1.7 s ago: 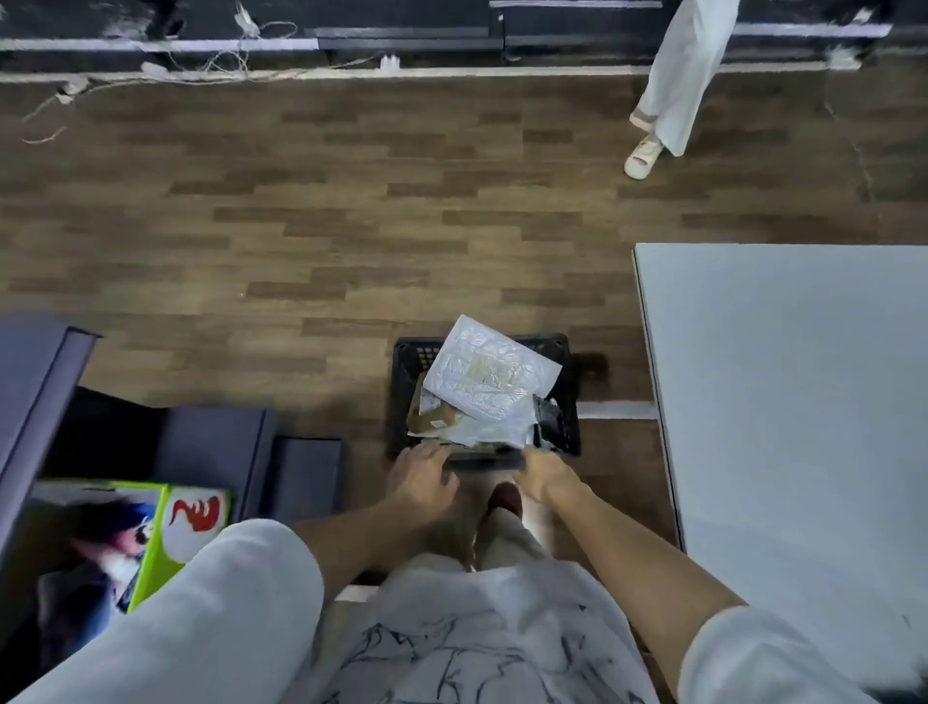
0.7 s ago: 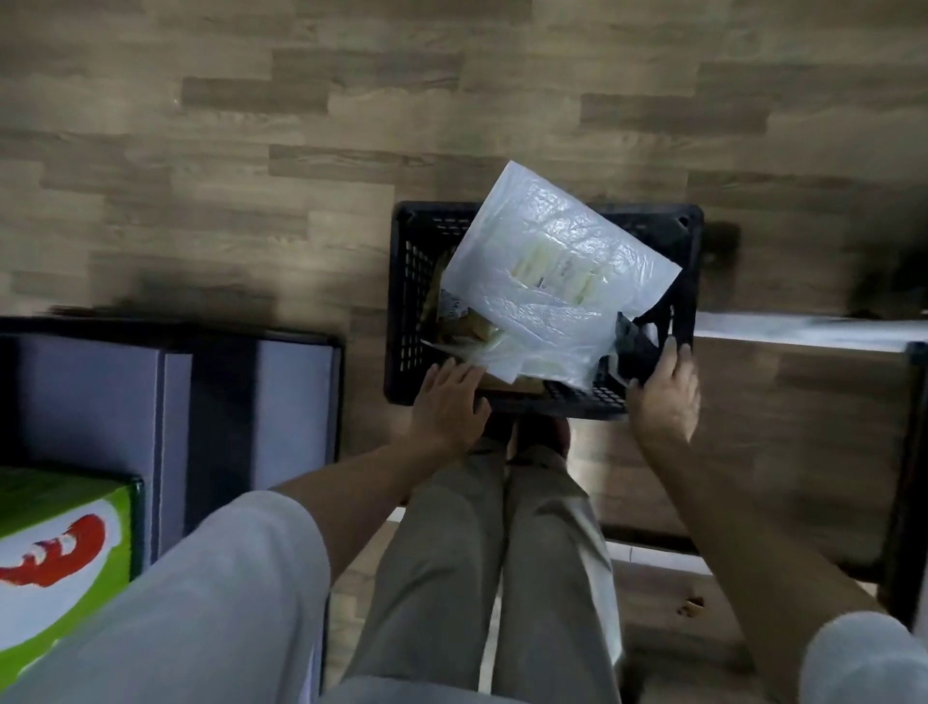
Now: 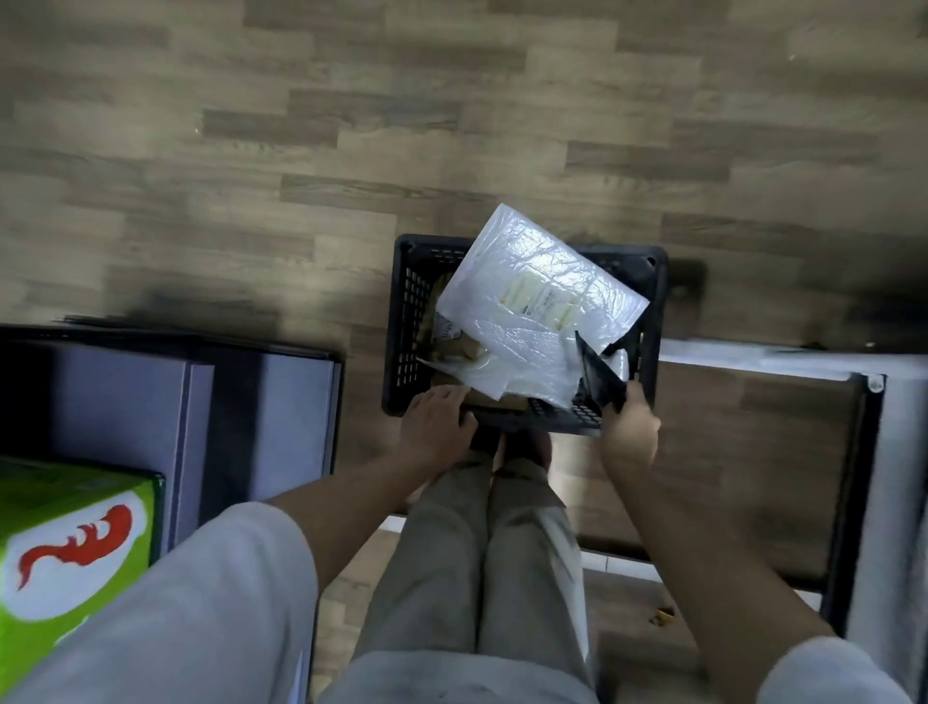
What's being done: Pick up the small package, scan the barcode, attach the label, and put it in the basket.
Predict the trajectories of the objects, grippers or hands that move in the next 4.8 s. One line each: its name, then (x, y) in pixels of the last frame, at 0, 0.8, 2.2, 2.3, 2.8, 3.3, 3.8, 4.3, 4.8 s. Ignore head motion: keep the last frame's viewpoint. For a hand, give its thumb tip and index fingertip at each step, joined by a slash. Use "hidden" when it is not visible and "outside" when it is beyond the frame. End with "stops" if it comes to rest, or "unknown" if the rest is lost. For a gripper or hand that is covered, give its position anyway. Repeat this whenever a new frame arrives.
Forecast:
small black package with white label: (600, 375) (612, 413) outside outside outside outside outside outside outside
left hand: (470, 407)/(464, 378) (547, 429)/(553, 391) outside outside outside outside outside outside outside
right hand: (618, 407)/(623, 386) (644, 600)/(642, 510) outside outside unknown

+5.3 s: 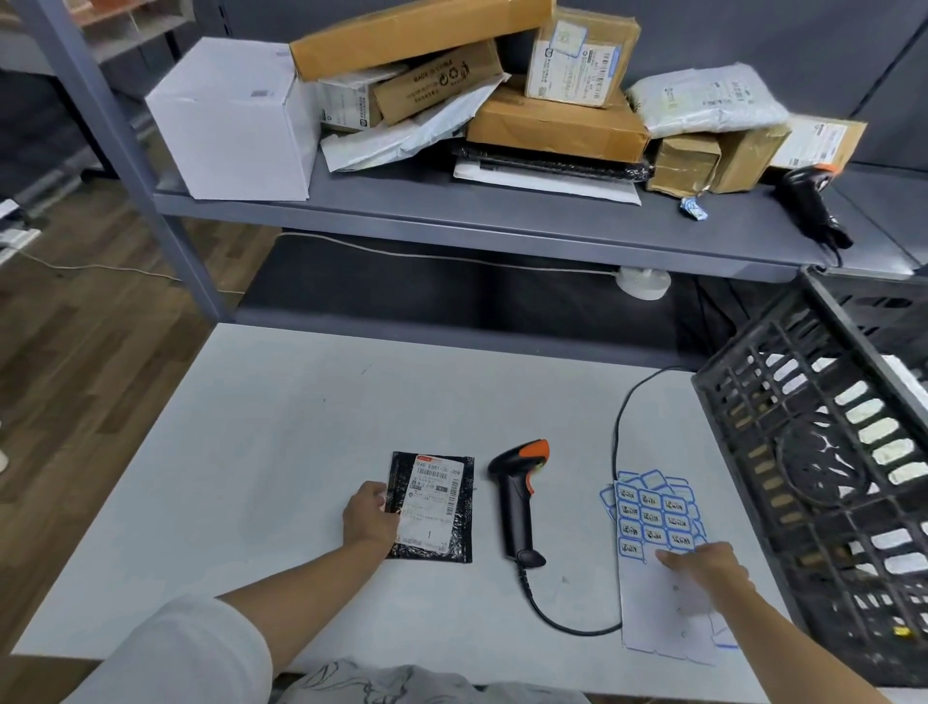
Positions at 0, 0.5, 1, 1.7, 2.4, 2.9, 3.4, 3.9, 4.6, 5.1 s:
small black package with white label: (431, 507) (430, 507) (383, 551) stops
sheet of blue-bordered written labels: (663, 566) (666, 543) (463, 501) (424, 497) (424, 495) (424, 496) (419, 497) (363, 500) (346, 522) (352, 521)
left hand: (394, 517)/(384, 491) (392, 518)/(378, 490) (432, 447)/(462, 464) (426, 472)/(424, 466) (423, 474)/(421, 467) (423, 468)/(421, 462) (418, 469)/(415, 462) (355, 471)/(354, 466) (340, 492)/(338, 486) (345, 489)/(343, 484)
right hand: (653, 553)/(697, 563) (686, 528)/(698, 517) (485, 480)/(491, 461) (468, 480)/(470, 464) (470, 479)/(472, 475) (469, 471)/(462, 453) (468, 471)/(460, 467) (477, 473)/(478, 475) (447, 515)/(458, 508) (455, 547)/(440, 533)

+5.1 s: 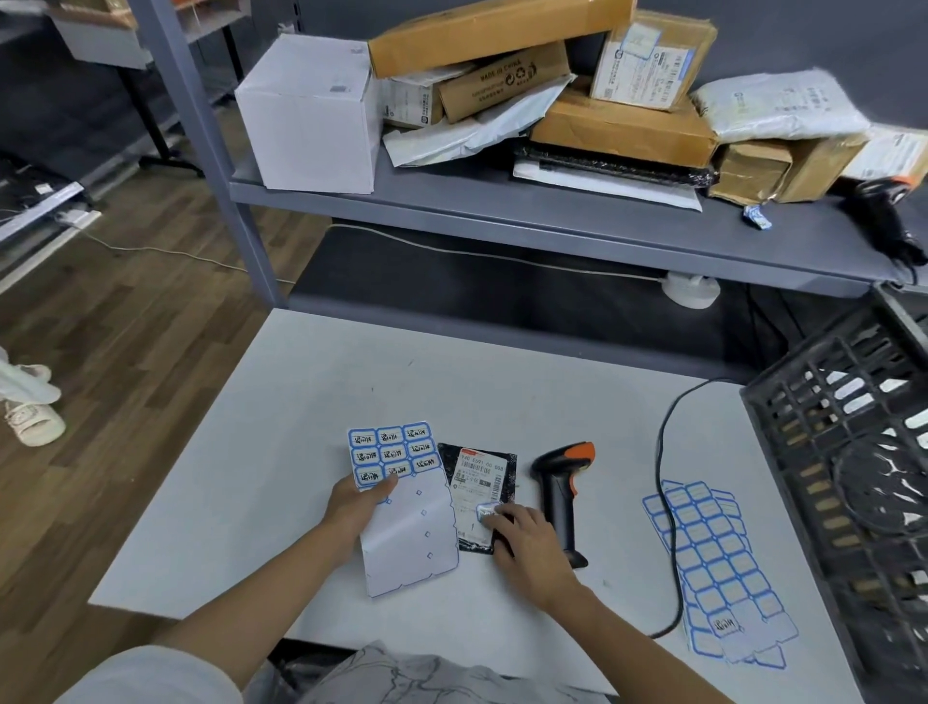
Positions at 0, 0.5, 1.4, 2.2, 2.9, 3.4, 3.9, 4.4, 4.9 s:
small black package with white label: (477, 496) (477, 496) (470, 505) (528, 683) outside outside outside outside outside
sheet of blue-bordered written labels: (402, 507) (486, 488) (706, 560) (709, 580) stops
left hand: (396, 476)/(393, 471) (469, 465)/(468, 463) (453, 533)/(431, 509) outside/(481, 669) outside/(753, 657) outside outside outside outside
right hand: (498, 541)/(483, 526) (517, 487)/(520, 496) (734, 572)/(776, 579) outside/(700, 650) outside outside outside outside outside

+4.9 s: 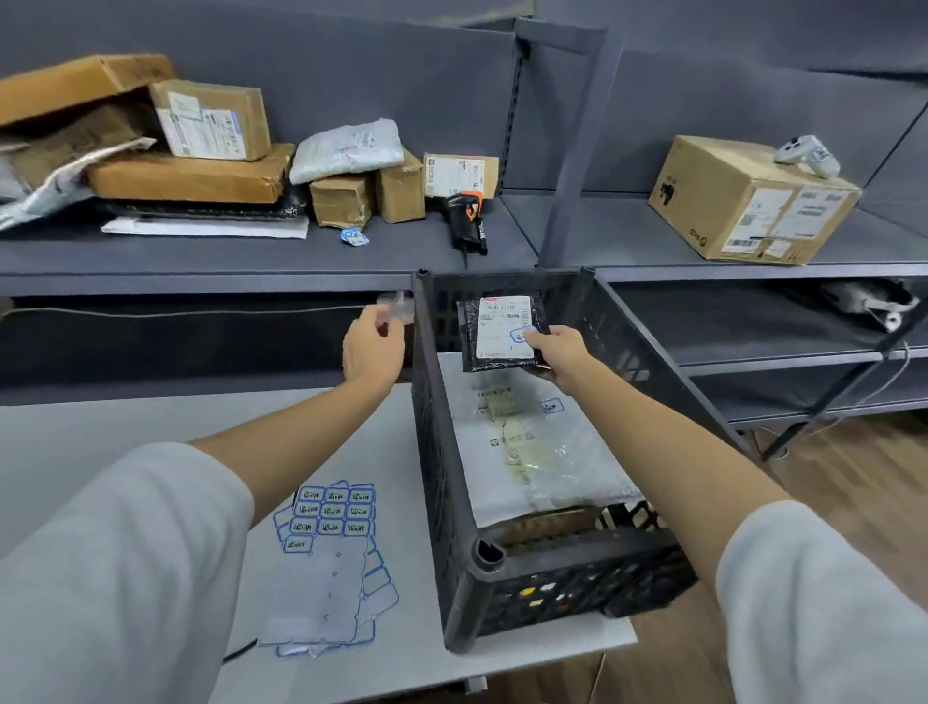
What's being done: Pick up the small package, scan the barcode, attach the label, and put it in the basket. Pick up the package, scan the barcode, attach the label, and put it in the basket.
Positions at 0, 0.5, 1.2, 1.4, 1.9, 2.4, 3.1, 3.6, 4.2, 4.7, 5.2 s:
small black package with white label: (502, 331) (465, 366) (466, 371) (469, 375) (469, 375) hidden hidden hidden hidden hidden hidden
left hand: (391, 319)/(389, 308) (390, 402)/(380, 384) (368, 440)/(361, 419) (351, 462)/(343, 440) (169, 678)/(155, 649) outside unknown
right hand: (526, 336)/(545, 333) (477, 365)/(487, 364) (480, 357)/(491, 347) (459, 338)/(468, 323) (222, 531)/(223, 493) outside outside outside outside outside outside

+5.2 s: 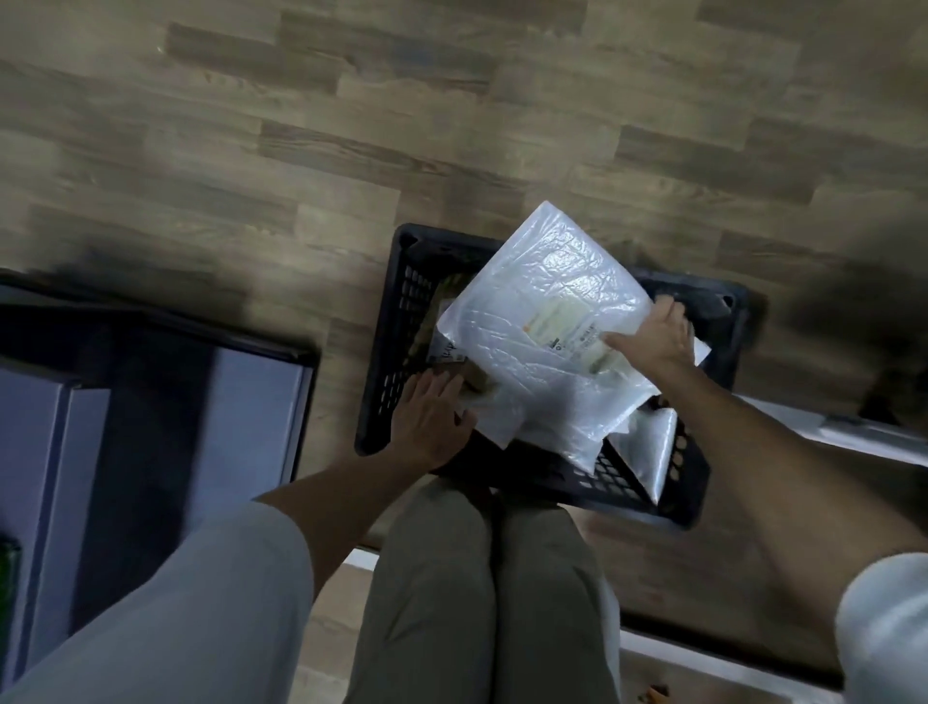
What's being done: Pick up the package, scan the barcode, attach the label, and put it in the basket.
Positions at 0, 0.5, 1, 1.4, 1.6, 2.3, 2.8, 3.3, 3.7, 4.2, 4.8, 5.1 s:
white bubble mailer: (563, 328) (565, 347) (594, 460) (863, 615) hidden hidden hidden hidden hidden hidden hidden hidden
left hand: (470, 407)/(457, 369) (470, 431)/(456, 384) (425, 536)/(362, 454) outside/(437, 561) unknown
right hand: (601, 335)/(657, 304) (603, 363)/(632, 336) (689, 539)/(707, 472) unknown

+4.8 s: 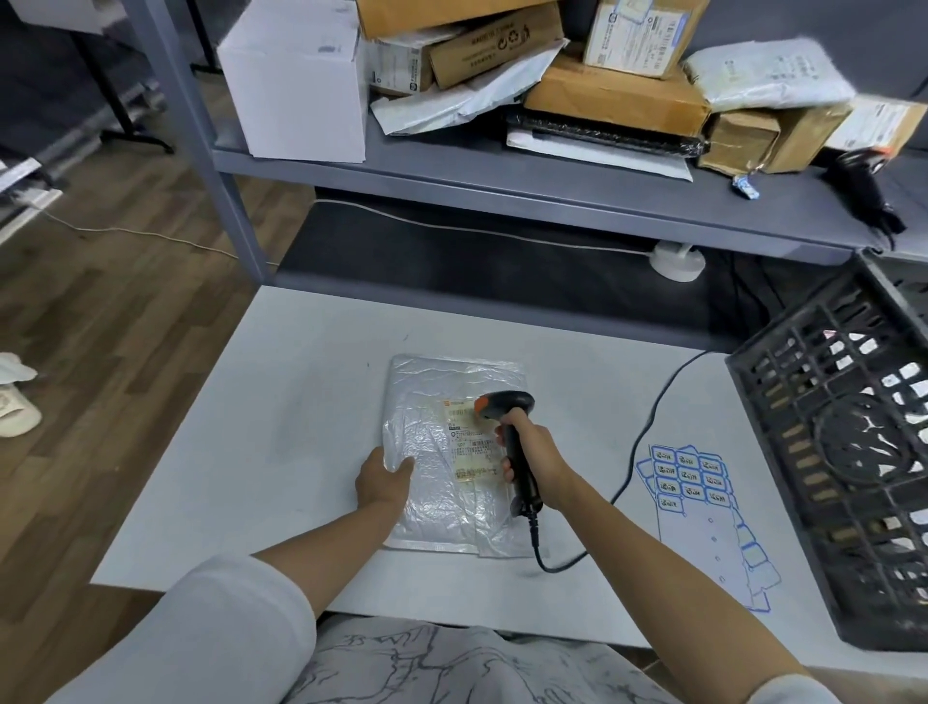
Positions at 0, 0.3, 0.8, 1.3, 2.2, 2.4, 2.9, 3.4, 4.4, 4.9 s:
black and orange barcode scanner: (515, 443) (516, 443) (550, 437) (565, 466) (577, 471) stops
sheet of blue-bordered written labels: (699, 520) (699, 520) (699, 520) (699, 520) (713, 524) (713, 524) (740, 496) (546, 445) (478, 438) (476, 446)
left hand: (410, 455)/(382, 449) (411, 457)/(378, 450) (402, 458)/(384, 456) (400, 462)/(370, 454) (401, 470)/(365, 462) (401, 470)/(365, 462) (399, 465)/(362, 454) (459, 407)/(458, 422) (456, 428)/(458, 420) (442, 429)/(442, 420)
right hand: (501, 422)/(499, 441) (504, 425)/(501, 442) (539, 415)/(536, 427) (539, 467)/(574, 457) (702, 523)/(761, 538) (702, 522)/(765, 542) (750, 493)/(765, 494) (543, 438)/(550, 423) (481, 440)/(484, 437) (474, 440)/(476, 444)

